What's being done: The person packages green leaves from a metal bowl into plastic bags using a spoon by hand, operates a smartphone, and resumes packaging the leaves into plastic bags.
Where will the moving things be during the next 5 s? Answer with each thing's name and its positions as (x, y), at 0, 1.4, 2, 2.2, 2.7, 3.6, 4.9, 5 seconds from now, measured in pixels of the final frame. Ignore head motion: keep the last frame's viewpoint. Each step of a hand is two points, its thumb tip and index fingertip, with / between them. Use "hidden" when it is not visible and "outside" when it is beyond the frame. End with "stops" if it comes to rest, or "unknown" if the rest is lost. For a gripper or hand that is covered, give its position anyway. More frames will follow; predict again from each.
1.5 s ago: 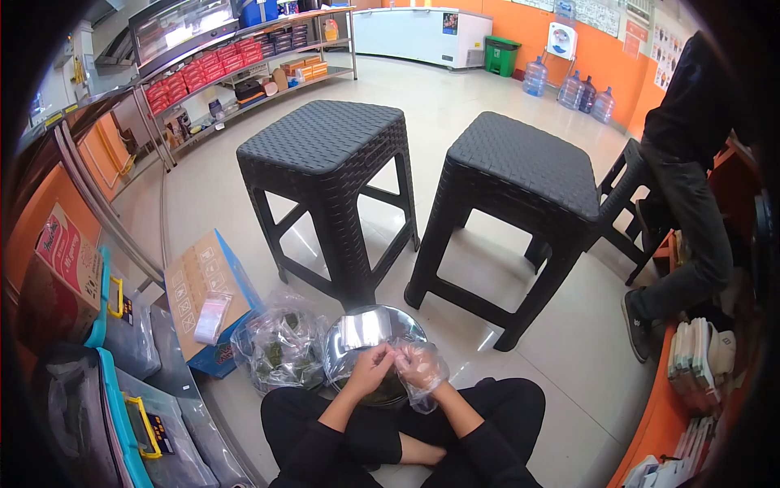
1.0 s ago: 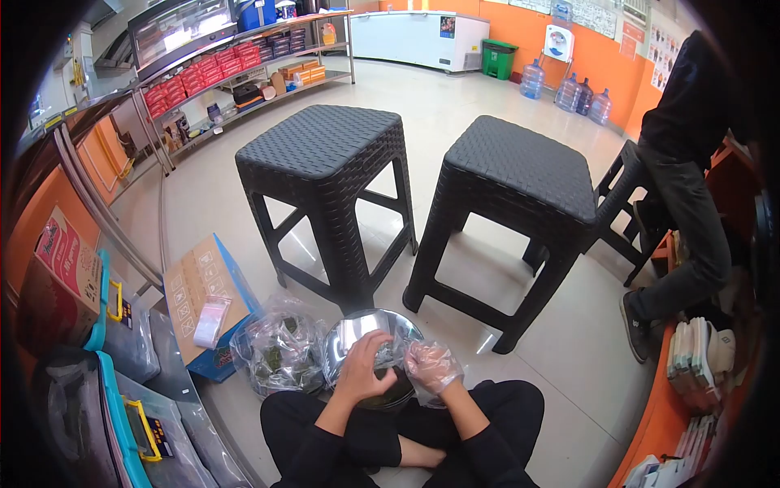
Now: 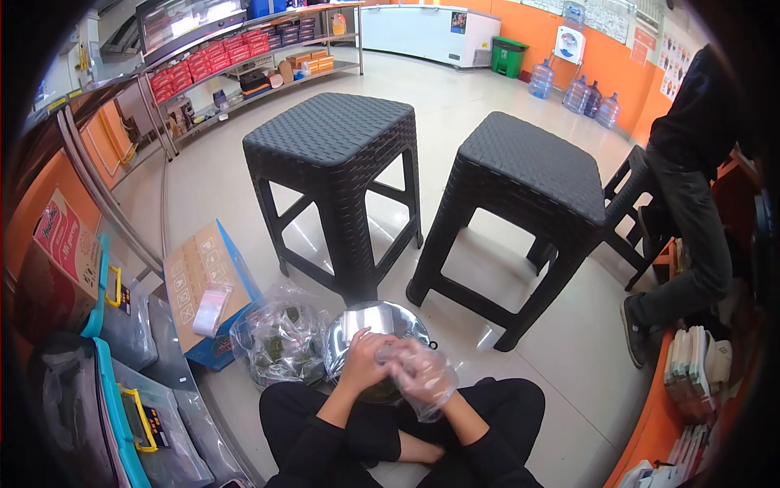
black long-handled spoon: (428, 345) (392, 380) (413, 369) (416, 371) (429, 350) (384, 372) (400, 370) (400, 370)
small clear plastic bag: (386, 355) (339, 331) (353, 347) (352, 351) (374, 356) (381, 349) (389, 354) (391, 352)
left hand: (397, 359)/(394, 343) (355, 327)/(345, 315) (367, 351)/(353, 327) (364, 356)/(354, 332) (381, 369)/(375, 342) (400, 358)/(373, 321) (387, 350)/(380, 325) (388, 347)/(385, 325)
right hand: (391, 370)/(388, 353) (408, 366)/(399, 377) (433, 354)/(426, 366) (448, 350)/(439, 361) (478, 333)/(466, 344) (387, 387)/(382, 385) (396, 362)/(399, 355) (402, 355)/(401, 351)

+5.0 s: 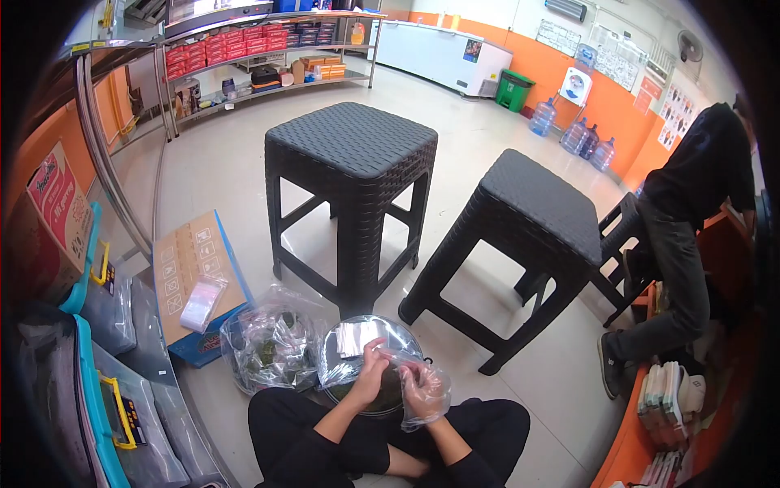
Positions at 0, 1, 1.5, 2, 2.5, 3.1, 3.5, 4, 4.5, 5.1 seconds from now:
small clear plastic bag: (391, 367) (399, 374) (353, 361) hidden hidden hidden hidden hidden hidden hidden
small clear plastic bag: hidden hidden hidden hidden hidden (349, 330) (350, 334) (403, 373) stops
left hand: (388, 361)/(386, 340) (403, 368)/(403, 365) (349, 343)/(354, 345) (338, 334)/(328, 322) (340, 337)/(334, 332) (341, 325)/(339, 325) (350, 332)/(348, 330) (405, 372)/(404, 367) stops
right hand: (403, 370)/(402, 367) (412, 368)/(410, 366) (422, 365)/(418, 365) (419, 364)/(418, 366) (420, 365)/(419, 369) (417, 367)/(417, 371) (415, 368)/(414, 372) (406, 371)/(406, 369) (411, 370)/(410, 361) (413, 371)/(411, 365)

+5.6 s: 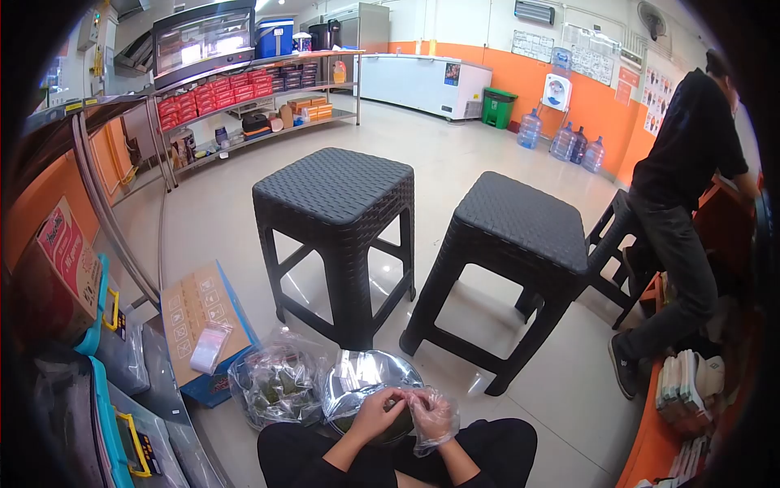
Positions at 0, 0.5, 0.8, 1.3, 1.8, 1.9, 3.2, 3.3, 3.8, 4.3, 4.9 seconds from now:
black long-handled spoon: (397, 413) (397, 413) (397, 413) hidden hidden hidden (383, 421) (376, 429) (387, 420) (402, 414) (398, 410)
small clear plastic bag: (406, 399) (405, 403) (403, 404) (405, 401) (399, 402) (395, 402) (349, 376) (349, 377) (347, 378) (348, 376) (354, 373)
left hand: (404, 402)/(403, 396) (405, 403)/(404, 405) (403, 404)/(396, 411) (399, 410)/(395, 400) (405, 413)/(405, 391) (404, 412)/(404, 389) (346, 366)/(347, 358) (346, 366)/(346, 358) (343, 364)/(345, 361) (366, 376)/(347, 362) (373, 380)/(350, 360)
right hand: (409, 399)/(407, 394) (406, 401)/(408, 405) (404, 405)/(406, 408) (413, 402)/(421, 400) (413, 399)/(415, 396) (402, 406)/(404, 401) (385, 422)/(381, 422) (381, 427)/(375, 428) (406, 404)/(397, 412) (427, 400)/(417, 406) (434, 410)/(447, 397)

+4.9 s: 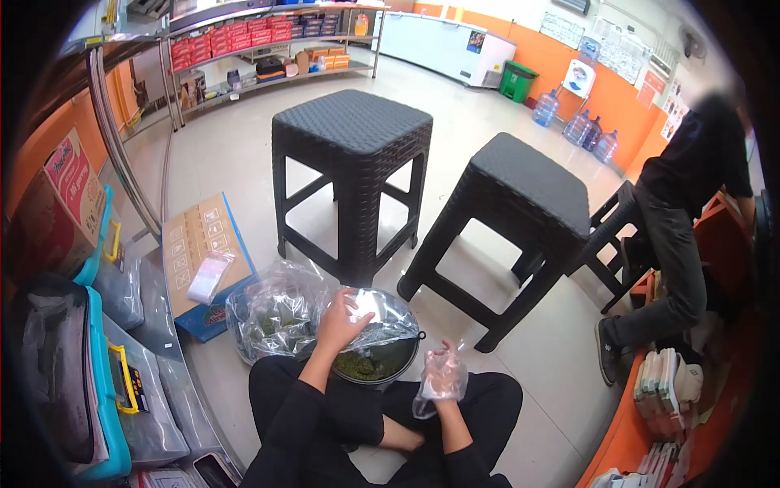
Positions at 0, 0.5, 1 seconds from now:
left hand: (372, 316)/(351, 294) (349, 322)/(318, 290) (162, 443)/(138, 423)
right hand: (428, 353)/(441, 342) (528, 425)/(535, 418) (523, 424)/(522, 419)

